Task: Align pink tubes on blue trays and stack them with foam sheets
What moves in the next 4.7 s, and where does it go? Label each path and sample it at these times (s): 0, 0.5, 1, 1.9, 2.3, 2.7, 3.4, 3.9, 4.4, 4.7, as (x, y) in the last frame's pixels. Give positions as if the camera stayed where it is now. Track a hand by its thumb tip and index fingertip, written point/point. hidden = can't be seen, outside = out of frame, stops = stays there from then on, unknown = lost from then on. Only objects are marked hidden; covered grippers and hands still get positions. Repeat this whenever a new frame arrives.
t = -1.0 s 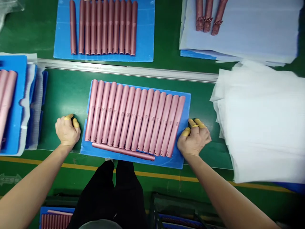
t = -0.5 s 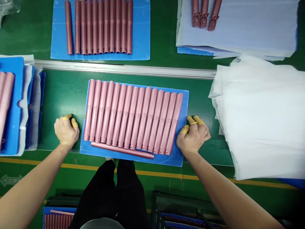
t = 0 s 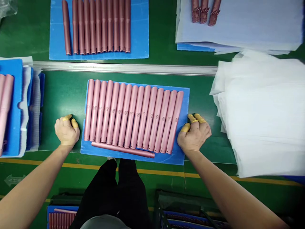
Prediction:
left hand: (73, 120)/(72, 116) (73, 120)/(71, 116) (72, 121)/(70, 116) (70, 122)/(68, 118) (133, 130)/(138, 123) (136, 129)/(138, 122) (146, 125)/(150, 116) (120, 130)/(119, 118) (100, 162)/(97, 159) (106, 162)/(102, 158)
right hand: (185, 124)/(185, 115) (185, 124)/(186, 115) (185, 125)/(186, 116) (186, 126)/(185, 117) (186, 127)/(185, 118) (187, 127)/(184, 120) (187, 128)/(185, 119) (186, 127)/(183, 119) (184, 124)/(183, 114) (181, 129)/(179, 118)

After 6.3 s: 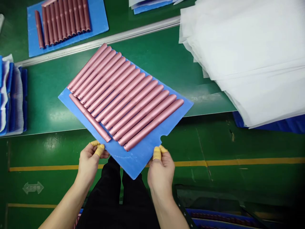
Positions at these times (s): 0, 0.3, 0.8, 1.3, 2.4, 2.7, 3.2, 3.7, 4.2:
blue tray of pink tubes: (125, 105) (132, 87) (132, 75) (127, 75) (138, 78) (133, 75) (126, 77) (130, 79) (124, 96)
left hand: (106, 142)/(103, 142) (113, 131)/(113, 129) (95, 106)/(96, 98) (95, 105)/(95, 100) (92, 113)/(99, 110) (93, 111)/(101, 106) (91, 111)/(101, 105) (87, 107)/(93, 102) (89, 134)/(83, 140)
right hand: (155, 143)/(152, 143) (177, 111)/(174, 109) (189, 92)/(191, 83) (186, 96)/(190, 87) (191, 89)/(190, 86) (189, 90)/(190, 84) (189, 93)/(186, 89) (176, 112)/(176, 103) (142, 138)/(132, 140)

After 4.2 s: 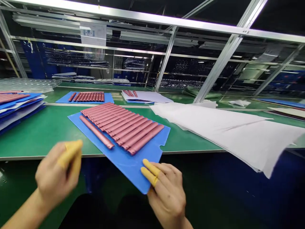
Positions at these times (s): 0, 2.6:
blue tray of pink tubes: (122, 132) (110, 127)
left hand: (77, 154)/(82, 139) (74, 123)/(68, 125)
right hand: (148, 173)/(138, 167) (164, 121)/(160, 118)

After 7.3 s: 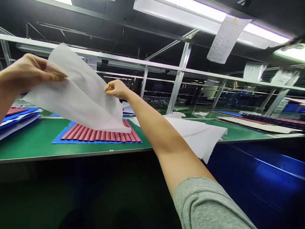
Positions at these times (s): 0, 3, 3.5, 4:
white foam sheet: (81, 92) (94, 129) stops
left hand: (71, 76)/(58, 75) (66, 125)/(65, 125) (69, 125)/(67, 125) (69, 126)/(67, 125)
right hand: (108, 93)/(104, 90) (135, 122)/(134, 131) (133, 125)/(133, 131) (134, 124)/(134, 129)

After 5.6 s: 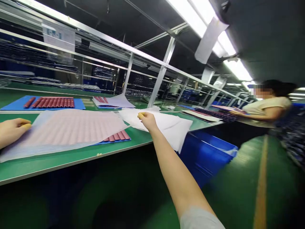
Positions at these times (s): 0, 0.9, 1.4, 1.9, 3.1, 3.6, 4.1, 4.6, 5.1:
white foam sheet: (67, 130) hidden hidden (75, 131) (86, 129) (71, 109) outside outside outside
right hand: (137, 115)/(135, 115) (136, 125)/(139, 126) (140, 122)/(142, 123) (124, 117)/(125, 120) (118, 122)/(120, 126) unknown

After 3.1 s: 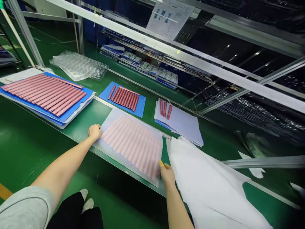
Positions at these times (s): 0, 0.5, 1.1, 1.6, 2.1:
white foam sheet: (130, 146) (125, 141) (70, 76) (56, 84) (58, 91)
left hand: (102, 129)/(100, 128) (95, 113)/(97, 112) (40, 34)/(48, 37) (23, 69)/(31, 71) unknown

